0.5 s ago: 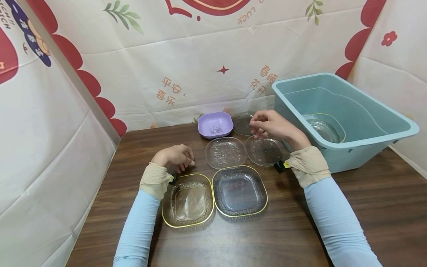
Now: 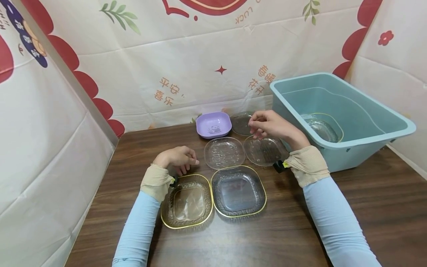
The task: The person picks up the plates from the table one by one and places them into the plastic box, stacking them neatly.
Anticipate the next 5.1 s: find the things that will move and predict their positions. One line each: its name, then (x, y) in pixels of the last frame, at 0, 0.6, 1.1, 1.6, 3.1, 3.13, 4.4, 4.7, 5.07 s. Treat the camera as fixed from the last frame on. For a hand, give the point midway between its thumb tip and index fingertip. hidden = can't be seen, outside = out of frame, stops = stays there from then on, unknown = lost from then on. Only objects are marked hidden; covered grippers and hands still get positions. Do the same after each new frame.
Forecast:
amber gold-rimmed plate: (187, 201) (187, 201) (184, 199) (185, 194) (220, 165) (221, 164) (228, 142) (232, 138) (241, 132)
left hand: (203, 164) (204, 178) (199, 179) (198, 172) (211, 151) (211, 150) (212, 138) (211, 132) (211, 132)
right hand: (256, 125) (256, 127) (255, 128) (255, 129) (252, 131) (252, 131) (244, 130) (249, 127) (257, 119)

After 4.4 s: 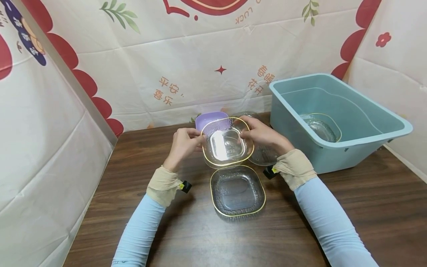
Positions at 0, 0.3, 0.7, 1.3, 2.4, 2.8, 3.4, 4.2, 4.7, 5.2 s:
amber gold-rimmed plate: (228, 142) (232, 138) (240, 131) (251, 116) (281, 88) (311, 73) (329, 86) (323, 115) (323, 124) (322, 124)
right hand: (244, 129) (248, 127) (257, 119) (270, 106) (298, 74) (326, 62) (342, 79) (335, 106) (331, 116) (330, 117)

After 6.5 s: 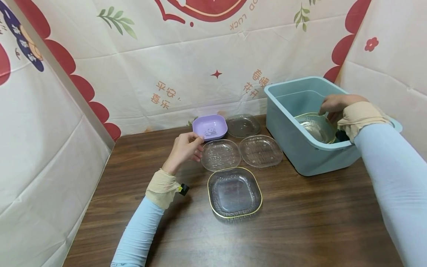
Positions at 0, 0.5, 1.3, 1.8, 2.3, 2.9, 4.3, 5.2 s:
left hand: (211, 140) (212, 141) (208, 140) (207, 138) (207, 138) (207, 138) (206, 134) (202, 133)

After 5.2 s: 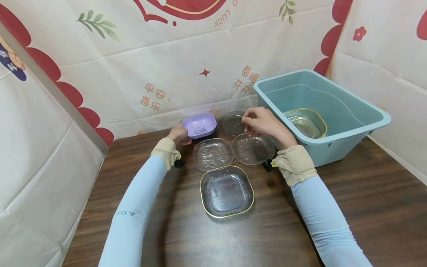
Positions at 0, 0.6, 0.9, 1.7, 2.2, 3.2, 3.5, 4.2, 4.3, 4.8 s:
purple panda plate: (199, 125) (199, 126) (205, 131) (212, 133) (218, 136) (227, 133) (233, 128) (240, 121) (240, 120) (252, 104)
left hand: (193, 133) (192, 138) (198, 142) (202, 144) (207, 145) (207, 135) (206, 135) (207, 138) stops
right hand: (249, 121) (251, 121) (252, 118) (241, 122) (238, 124) (245, 122) (251, 117) (256, 107) (255, 106) (267, 88)

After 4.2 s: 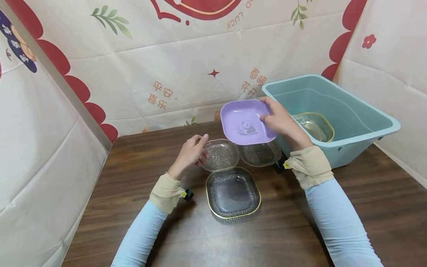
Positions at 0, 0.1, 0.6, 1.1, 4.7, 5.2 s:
purple panda plate: (249, 122) (249, 121) (263, 106) (297, 86) (313, 125) (314, 127)
right hand: (266, 110) (266, 108) (279, 91) (319, 70) (325, 114) (326, 114)

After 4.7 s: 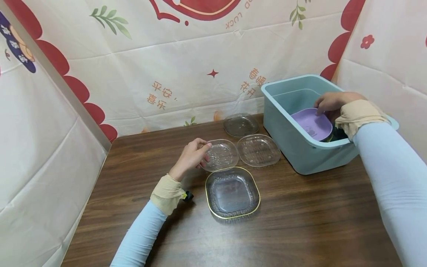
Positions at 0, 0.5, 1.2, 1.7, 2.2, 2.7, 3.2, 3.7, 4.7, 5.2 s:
left hand: (217, 144) (217, 144) (216, 143) (209, 140) (203, 137) (200, 141) (202, 149) (210, 155) (202, 156) (200, 147)
right hand: (324, 114) (325, 114) (330, 83) (287, 96) (257, 116) (256, 125) (255, 125) (255, 127) stops

